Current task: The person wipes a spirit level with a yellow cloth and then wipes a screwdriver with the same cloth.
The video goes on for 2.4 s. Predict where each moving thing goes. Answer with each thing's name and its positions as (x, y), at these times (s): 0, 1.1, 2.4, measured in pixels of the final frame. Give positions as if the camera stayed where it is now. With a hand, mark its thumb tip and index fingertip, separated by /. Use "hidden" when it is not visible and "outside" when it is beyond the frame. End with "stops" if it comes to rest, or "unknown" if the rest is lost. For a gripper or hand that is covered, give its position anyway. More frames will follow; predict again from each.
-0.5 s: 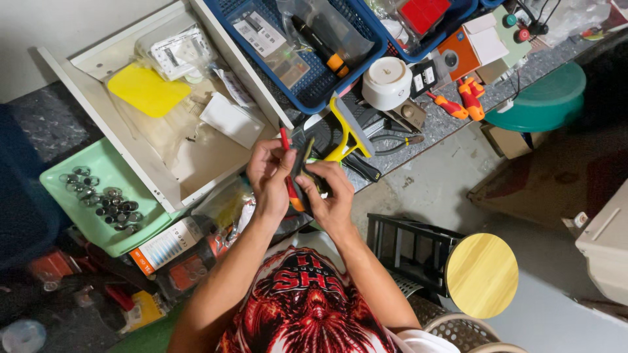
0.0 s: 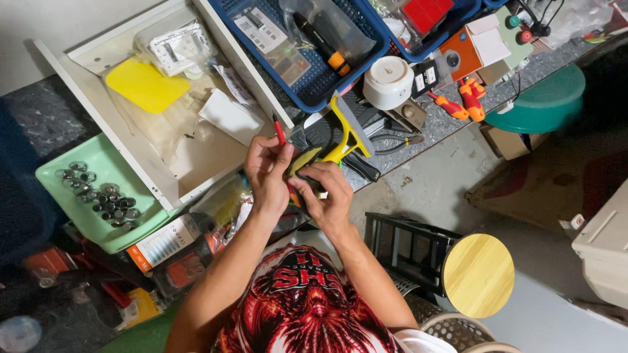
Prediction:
red and orange screwdriver: (286, 165) (294, 175) (296, 182)
yellow and dark cloth: (305, 165) (311, 169) (305, 191)
left hand: (288, 148)/(278, 146) (300, 157)/(291, 155) (294, 200)/(300, 176)
right hand: (294, 182)/(304, 173) (299, 183)/(309, 166) (298, 199)/(307, 190)

